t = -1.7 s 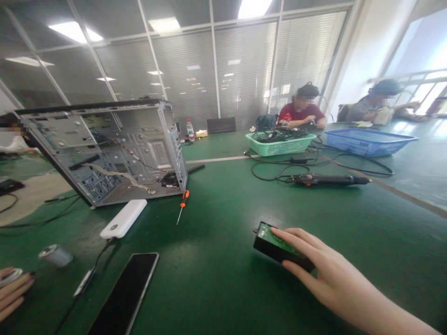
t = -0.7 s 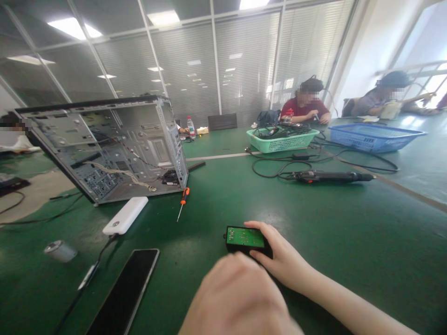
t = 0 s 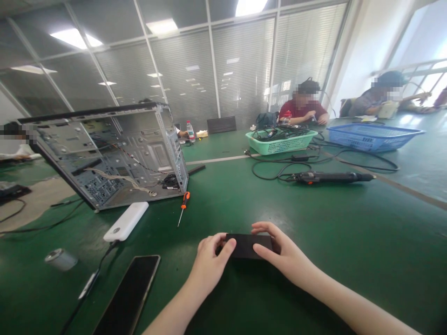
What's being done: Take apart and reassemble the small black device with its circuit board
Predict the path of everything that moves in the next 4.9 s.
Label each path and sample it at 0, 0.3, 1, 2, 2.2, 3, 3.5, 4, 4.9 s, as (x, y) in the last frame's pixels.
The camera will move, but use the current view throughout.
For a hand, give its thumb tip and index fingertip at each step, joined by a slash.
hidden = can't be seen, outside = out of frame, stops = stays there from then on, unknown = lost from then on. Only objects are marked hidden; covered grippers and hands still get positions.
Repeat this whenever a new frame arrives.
black plastic device casing: (248, 247) (252, 252) (242, 246) (238, 253) (238, 251) (241, 250) stops
green circuit board with display: hidden hidden (244, 247) (243, 248) (240, 245) (250, 234) (256, 229) (249, 228) (245, 225)
left hand: (232, 240)/(232, 237) (232, 237)/(237, 249) (226, 259)/(237, 239) (238, 263)/(234, 241) stops
right hand: (255, 246)/(253, 231) (257, 232)/(255, 245) (270, 254)/(248, 244) (239, 252)/(231, 237) (233, 252)/(230, 242) (248, 213)/(238, 215) (258, 212)/(244, 211) (249, 209)/(239, 211) (245, 209)/(239, 213)

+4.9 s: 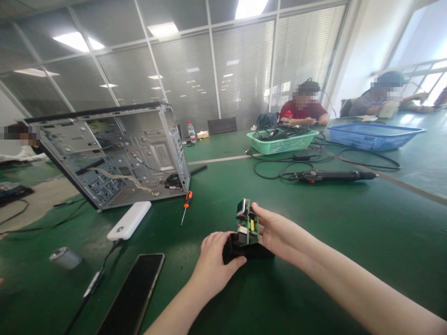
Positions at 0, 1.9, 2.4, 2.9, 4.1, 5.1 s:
black plastic device casing: (247, 248) (247, 239) (242, 229) (242, 229) (243, 227) (247, 242)
left hand: (240, 258)/(238, 238) (234, 251)/(235, 232) (229, 239)/(226, 221) (228, 240)/(226, 218) (229, 240)/(226, 218) (223, 228)/(225, 252)
right hand: (249, 207)/(243, 210) (335, 250)/(332, 210) (258, 240)/(256, 214) (261, 237)/(259, 216) (263, 235)/(260, 213) (258, 224)/(271, 254)

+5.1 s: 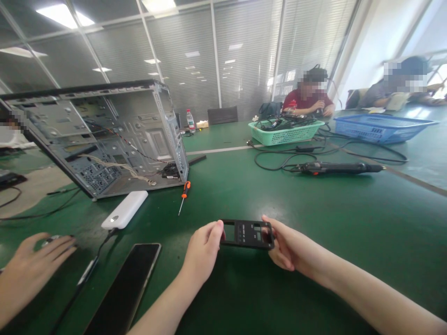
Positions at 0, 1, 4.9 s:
left hand: (221, 219)/(223, 243) (228, 241)/(234, 223) (232, 245)/(239, 231)
right hand: (259, 215)/(272, 246) (259, 238)/(251, 222) unknown

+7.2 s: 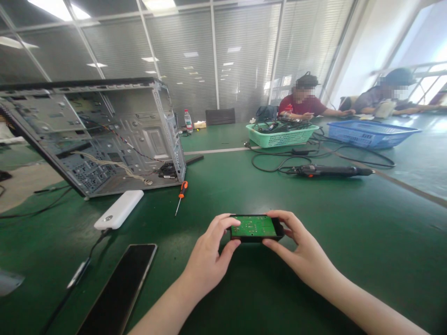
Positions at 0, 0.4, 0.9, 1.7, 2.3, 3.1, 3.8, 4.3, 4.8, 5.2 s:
black plastic device casing: (256, 231) (256, 233) (255, 237) (248, 239) (256, 234) (254, 234) (251, 238) (248, 241) (243, 241) (245, 238)
green circuit board with display: (254, 226) (254, 225) hidden hidden (255, 229) (254, 232) (251, 234) (248, 235) (244, 234) (253, 218)
left hand: (234, 240)/(239, 226) (234, 239)/(239, 221) (242, 241)/(238, 226) (222, 219)/(223, 252) (239, 250)/(240, 220) (236, 245)/(238, 220) (240, 252)/(235, 229) stops
right hand: (267, 237)/(267, 218) (267, 237)/(266, 227) (269, 223)/(264, 233) (264, 223)/(265, 254) (265, 237)/(263, 216) (265, 241)/(263, 220) (265, 243)/(260, 221) (249, 240)/(240, 226) (239, 235)/(235, 229) (256, 191)/(248, 195)

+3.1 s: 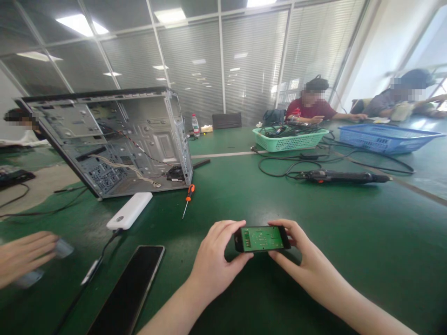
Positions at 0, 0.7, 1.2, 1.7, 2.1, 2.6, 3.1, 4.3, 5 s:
black plastic device casing: (262, 240) (259, 244) (256, 247) (251, 247) (253, 243) (250, 242) (251, 242) (257, 243) (257, 243)
green circuit board with display: (262, 238) (259, 240) (256, 241) (252, 239) (262, 223) (282, 236) (263, 233) hidden hidden
left hand: (244, 250)/(246, 225) (247, 258)/(243, 234) (248, 258)/(243, 236) (247, 258)/(243, 238) (246, 256)/(242, 236) (246, 255)/(245, 238) (247, 255)/(244, 236) stops
right hand: (273, 248)/(272, 225) (273, 249)/(268, 227) (257, 246)/(247, 231) (247, 240)/(243, 234) (265, 196)/(256, 200) (260, 217)/(246, 223) (256, 205)/(253, 208) unknown

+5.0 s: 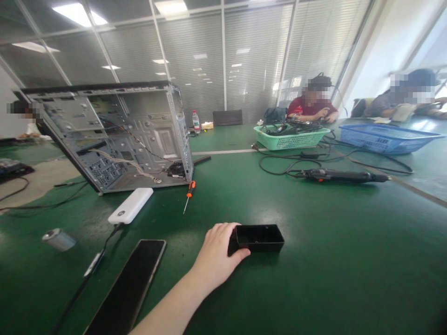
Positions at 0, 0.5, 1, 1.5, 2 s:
black plastic device casing: (257, 238) (252, 231) (257, 225) (255, 225) (262, 240)
left hand: (245, 251)/(243, 230) (231, 238)/(238, 220) (232, 231)/(237, 209) (241, 230)/(234, 216) (242, 231)/(244, 228)

